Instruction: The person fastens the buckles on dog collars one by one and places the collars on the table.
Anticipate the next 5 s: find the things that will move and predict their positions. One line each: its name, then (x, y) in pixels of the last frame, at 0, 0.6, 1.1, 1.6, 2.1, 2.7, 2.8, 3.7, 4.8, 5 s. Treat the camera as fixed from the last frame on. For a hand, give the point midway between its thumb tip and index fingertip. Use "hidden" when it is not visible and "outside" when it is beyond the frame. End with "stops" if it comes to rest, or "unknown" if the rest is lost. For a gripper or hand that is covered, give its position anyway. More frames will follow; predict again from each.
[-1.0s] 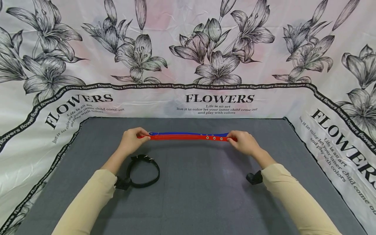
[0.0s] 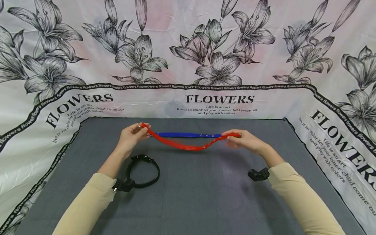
red dog collar: (187, 148) (189, 159) (190, 161) (189, 171) (189, 178) (190, 183) stops
left hand: (152, 127) (156, 127) (159, 127) (166, 131) (174, 136) (186, 140) (187, 140) (190, 144) stops
right hand: (227, 136) (226, 131) (224, 128) (217, 133) (208, 140) (199, 146) stops

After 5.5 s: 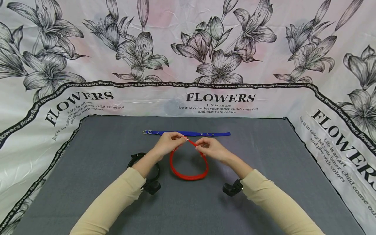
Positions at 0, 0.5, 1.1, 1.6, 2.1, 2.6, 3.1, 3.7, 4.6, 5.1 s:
right hand: (198, 147) (197, 146) (195, 142) (194, 142) (196, 142) (194, 139) (194, 141) (195, 137) (196, 135) (196, 139)

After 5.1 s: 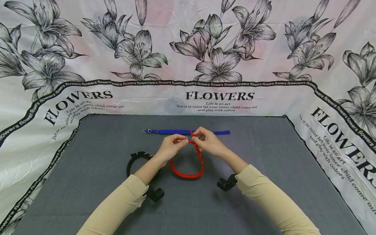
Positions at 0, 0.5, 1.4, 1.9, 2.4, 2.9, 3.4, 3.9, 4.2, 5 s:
left hand: (191, 139) (193, 138) (191, 141) (190, 139) (184, 133) (187, 135) (182, 131) (185, 133) (185, 134) (190, 138)

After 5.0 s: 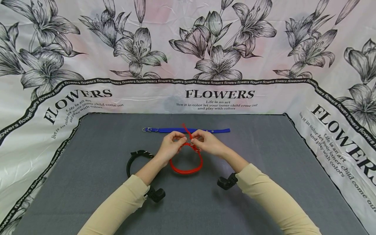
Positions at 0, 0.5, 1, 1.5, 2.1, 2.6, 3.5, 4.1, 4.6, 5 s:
right hand: (193, 139) (194, 138) (193, 139) (193, 140) (197, 138) (197, 141) (195, 134) (197, 133) (196, 132) (197, 136)

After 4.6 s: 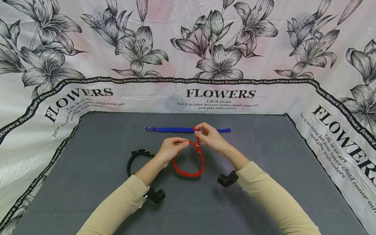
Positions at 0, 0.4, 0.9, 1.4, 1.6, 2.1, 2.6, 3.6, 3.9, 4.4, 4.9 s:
red dog collar: (188, 175) (186, 174) (186, 176) (186, 180) (186, 178) (187, 178) (188, 178) (187, 167) (188, 168) (191, 171) (191, 174)
left hand: (192, 141) (191, 140) (194, 142) (194, 144) (193, 142) (193, 143) (194, 143) (185, 135) (185, 139) (185, 146) (185, 151)
right hand: (197, 132) (198, 136) (198, 144) (196, 145) (196, 141) (198, 142) (198, 144) (198, 144) (199, 144) (200, 148) (200, 150)

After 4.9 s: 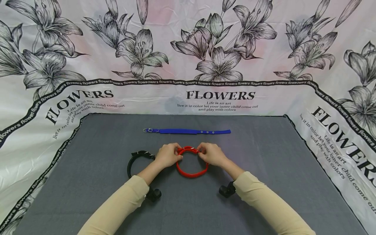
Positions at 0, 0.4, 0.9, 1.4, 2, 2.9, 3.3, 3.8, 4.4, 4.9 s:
left hand: (186, 152) (185, 153) (180, 145) (170, 134) (167, 130) (163, 135) (163, 134) (164, 132) (162, 128) (163, 127)
right hand: (201, 152) (200, 153) (205, 146) (215, 136) (217, 132) (219, 134) (220, 135) (220, 131) (223, 128) (221, 131)

